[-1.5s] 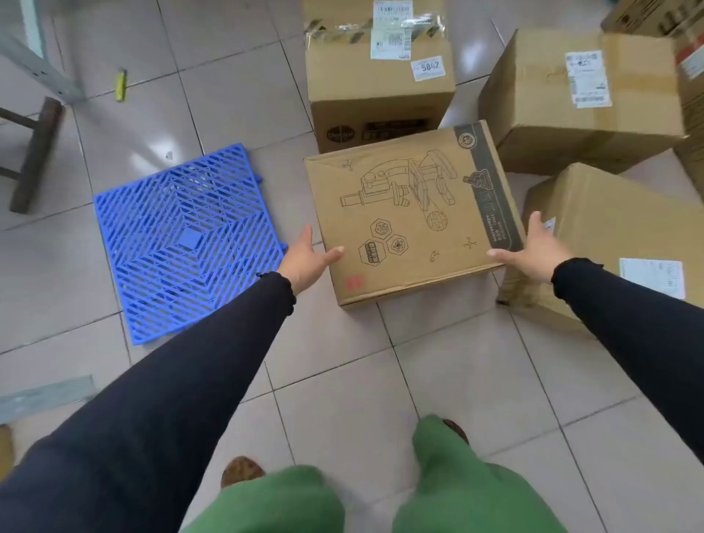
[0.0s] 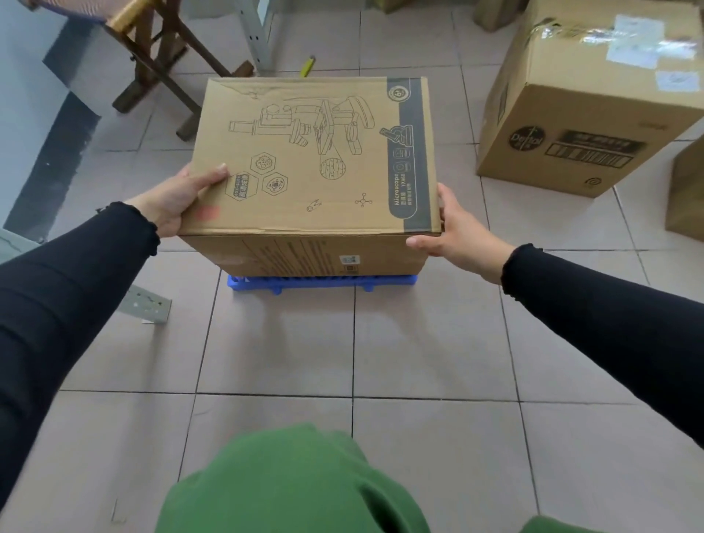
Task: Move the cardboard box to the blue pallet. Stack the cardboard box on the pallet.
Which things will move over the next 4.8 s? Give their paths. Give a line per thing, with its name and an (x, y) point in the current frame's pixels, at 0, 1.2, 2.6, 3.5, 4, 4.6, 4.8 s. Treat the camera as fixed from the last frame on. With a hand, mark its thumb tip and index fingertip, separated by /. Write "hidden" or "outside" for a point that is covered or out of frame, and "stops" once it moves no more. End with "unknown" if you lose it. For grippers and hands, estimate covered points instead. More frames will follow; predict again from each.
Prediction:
cardboard box with microscope drawing: (317, 176) (316, 250) stops
creased cardboard box with shipping label: outside outside outside (309, 69) (301, 121) (290, 88) (290, 88)
left hand: (229, 170)/(227, 165) outside outside (213, 41)/(174, 22) (219, 97)/(206, 82) (561, 86)/(570, 5) outside
right hand: (407, 241)/(420, 187) outside outside (436, 155)/(535, 9) (400, 174)/(476, 61) outside outside

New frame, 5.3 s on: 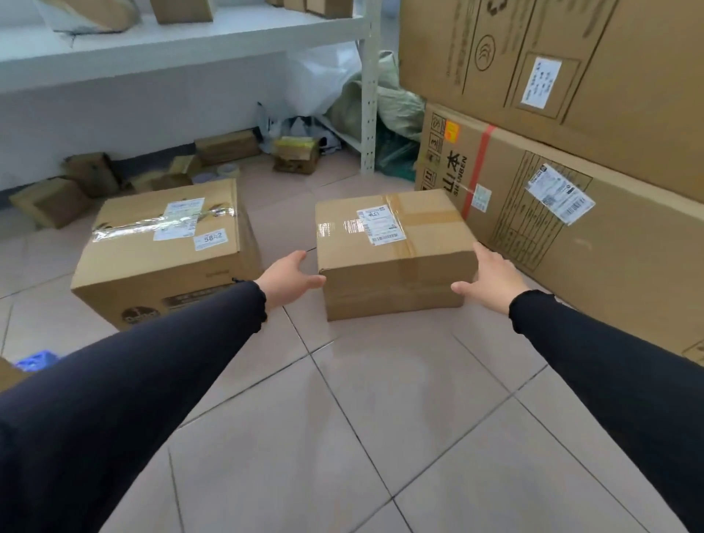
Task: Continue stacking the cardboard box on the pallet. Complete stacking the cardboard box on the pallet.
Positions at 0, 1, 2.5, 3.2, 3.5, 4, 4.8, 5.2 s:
cardboard box with crossed brown tape: (396, 253) (345, 179) outside outside stops
Dettol cardboard box: (171, 253) (171, 253) (171, 253) (171, 253) (171, 253) (171, 253) (171, 253) (148, 284)
left hand: (324, 277)/(303, 251) (247, 202)/(237, 201) unknown
right hand: (452, 284)/(478, 243) (396, 196)/(443, 181) outside outside (2, 258)/(34, 178) (157, 318)/(176, 270) (164, 327)/(187, 270) (191, 317)/(217, 278)

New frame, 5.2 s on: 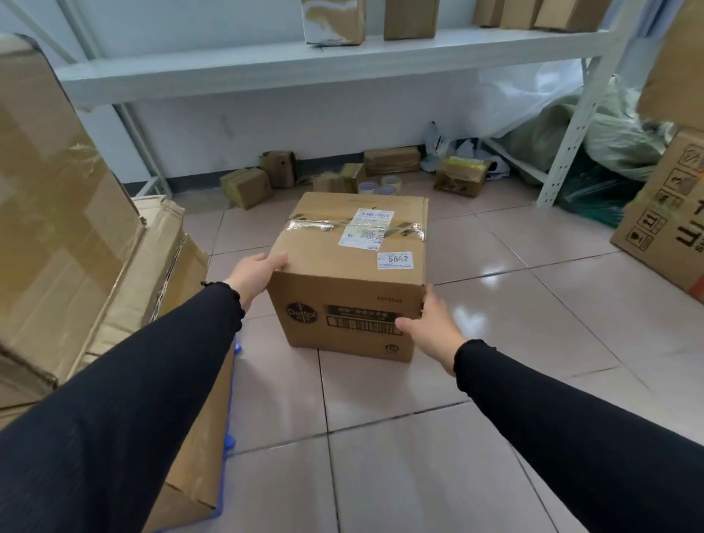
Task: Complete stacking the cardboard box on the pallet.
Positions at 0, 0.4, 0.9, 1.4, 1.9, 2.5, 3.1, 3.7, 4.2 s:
Dettol cardboard box: (350, 275) (371, 292) outside hidden hidden hidden hidden hidden outside
left hand: (285, 251)/(277, 263) (309, 268)/(297, 270) outside unknown
right hand: (393, 319)/(416, 285) (411, 332)/(444, 301) (582, 56)/outside unknown

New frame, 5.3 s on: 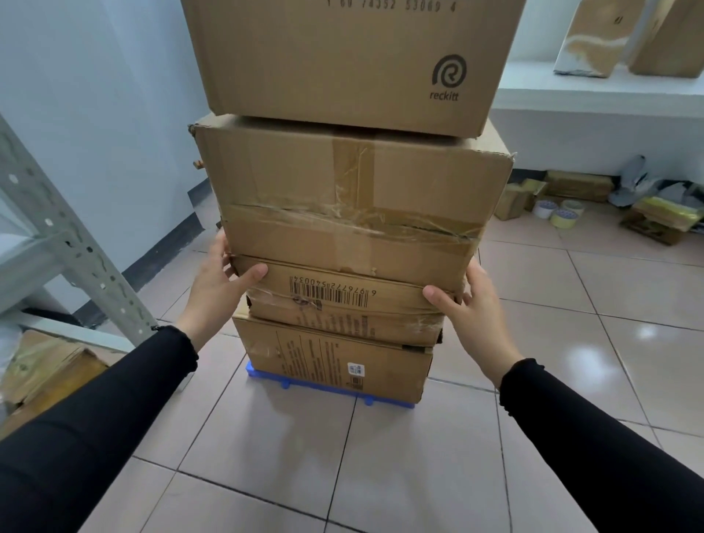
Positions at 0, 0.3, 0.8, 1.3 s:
left hand: (266, 266)/(240, 227) (278, 320)/(262, 284) (277, 318)/(264, 304) (277, 316)/(263, 302)
right hand: (424, 283)/(447, 247) (413, 337)/(444, 303) (410, 343)/(423, 315) (410, 345)/(422, 315)

